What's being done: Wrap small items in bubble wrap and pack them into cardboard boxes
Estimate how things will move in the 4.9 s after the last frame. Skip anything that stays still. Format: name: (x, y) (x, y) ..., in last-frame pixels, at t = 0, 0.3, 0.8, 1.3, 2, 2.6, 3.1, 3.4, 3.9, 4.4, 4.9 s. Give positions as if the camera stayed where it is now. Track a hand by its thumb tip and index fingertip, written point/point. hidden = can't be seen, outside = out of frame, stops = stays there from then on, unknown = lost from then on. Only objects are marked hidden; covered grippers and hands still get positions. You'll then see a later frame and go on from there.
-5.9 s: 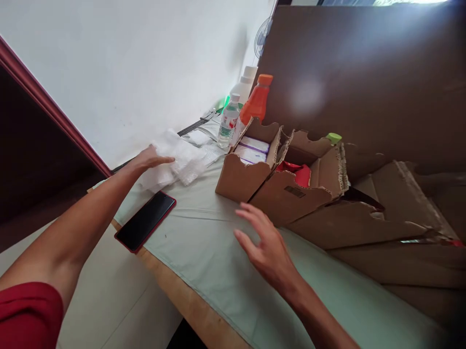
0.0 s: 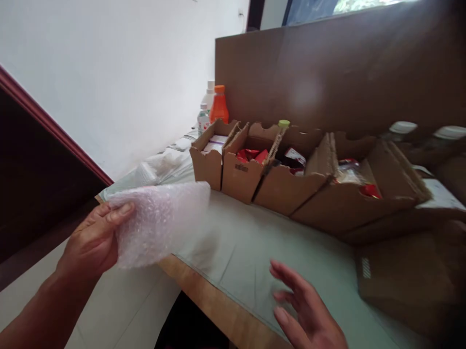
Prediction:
wide bubble wrap sheet: (159, 223) (247, 298) (263, 310) (260, 287) (258, 282) (268, 275) (268, 280) (260, 275) (271, 294) stops
left hand: (138, 198)/(150, 193) (227, 243)/(229, 243) (223, 275)/(229, 245) (226, 273)/(222, 250) (242, 269)/(252, 248) (224, 298)/(238, 273) (231, 256)/(233, 241) (231, 254)/(223, 248) (260, 241)/(273, 227) (238, 340)/(266, 339) (249, 310)/(258, 295)

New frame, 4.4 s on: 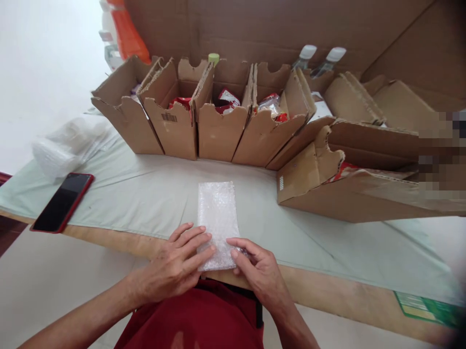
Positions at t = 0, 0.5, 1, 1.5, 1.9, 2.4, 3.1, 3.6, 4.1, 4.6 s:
wide bubble wrap sheet: (218, 223) (216, 221) (215, 220) (216, 219) (217, 221) (220, 224) (242, 227) (254, 268) outside (371, 182)
cardboard box with red snack packets: (371, 179) (371, 179) (371, 179) (371, 179) (371, 179) (371, 179) (371, 179) (371, 179) (371, 179) (381, 200)
left hand: (195, 265)/(214, 255) (200, 242)/(207, 228) (196, 231)/(202, 221) (199, 226)/(206, 215) (208, 223)/(210, 214) (204, 218)/(204, 201) (228, 240)/(223, 209) (246, 278)/(254, 276) (356, 198)/(389, 164) (331, 198)/(367, 203)
right hand: (230, 250)/(223, 244) (228, 240)/(223, 220) (230, 233)/(228, 221) (226, 246)/(211, 243) (226, 226)/(221, 218) (222, 219)/(218, 207) (235, 238)/(237, 223) (259, 285)/(249, 253) unknown

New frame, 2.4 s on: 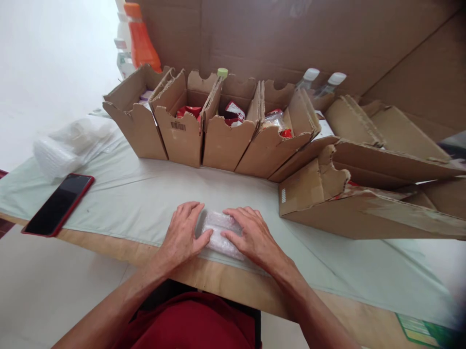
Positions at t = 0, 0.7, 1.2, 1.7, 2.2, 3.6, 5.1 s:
wide bubble wrap sheet: (222, 235) (247, 240) (258, 285) outside (376, 203) (314, 216) (420, 322)
cardboard box with red snack packets: (373, 197) (373, 197) (373, 197) (373, 197) (396, 218) (376, 222) outside
left hand: (206, 227)/(207, 210) (234, 254)/(228, 221) (249, 294)/(257, 293) (365, 219)/(398, 189) (338, 217)/(375, 225) unknown
right hand: (225, 229)/(222, 217) (240, 251)/(242, 236) (264, 304)/(255, 269) unknown

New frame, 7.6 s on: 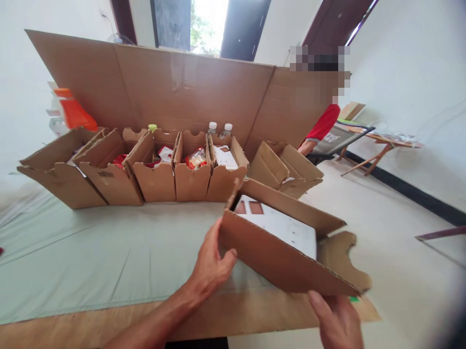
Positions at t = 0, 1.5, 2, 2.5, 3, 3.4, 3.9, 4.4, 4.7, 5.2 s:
narrow bubble wrap sheet: hidden hidden outside (79, 228) (151, 240) (180, 248) (183, 252) (181, 253) (182, 270) (181, 269)
cardboard box with white carton: (284, 242) (228, 195) stops
left hand: (231, 249)/(222, 218) outside outside (53, 232)/(60, 228) (138, 246)/(139, 211) (158, 262)/(154, 262) (153, 246)/(154, 244) (155, 246)/(154, 246) (158, 252)/(149, 259) (141, 251)/(148, 238)

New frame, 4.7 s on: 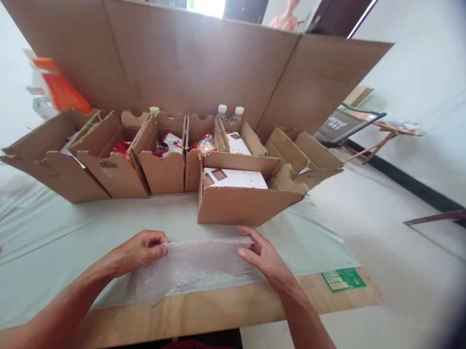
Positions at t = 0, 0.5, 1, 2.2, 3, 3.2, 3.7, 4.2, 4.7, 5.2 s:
narrow bubble wrap sheet: (200, 266) (197, 263) (194, 264) (152, 256) (168, 244) (170, 240) (172, 252) (172, 265) (172, 260) (180, 303)
left hand: (175, 249)/(163, 254) (154, 246)/(159, 233) (180, 281)/(188, 253) (135, 278)/(143, 260) (147, 264)/(152, 246) (148, 262)/(153, 243) (152, 270)/(162, 255) (154, 276)/(165, 263) (152, 270)/(153, 250) (179, 299)/(170, 250)
right hand: (237, 247)/(234, 234) (240, 240)/(242, 234) (204, 272)/(201, 245) (172, 231)/(152, 215) (186, 265)/(186, 246) (171, 287)/(164, 271) (182, 268)/(177, 261) (185, 277)/(178, 269) (179, 259)/(173, 253) (191, 289)/(191, 289)

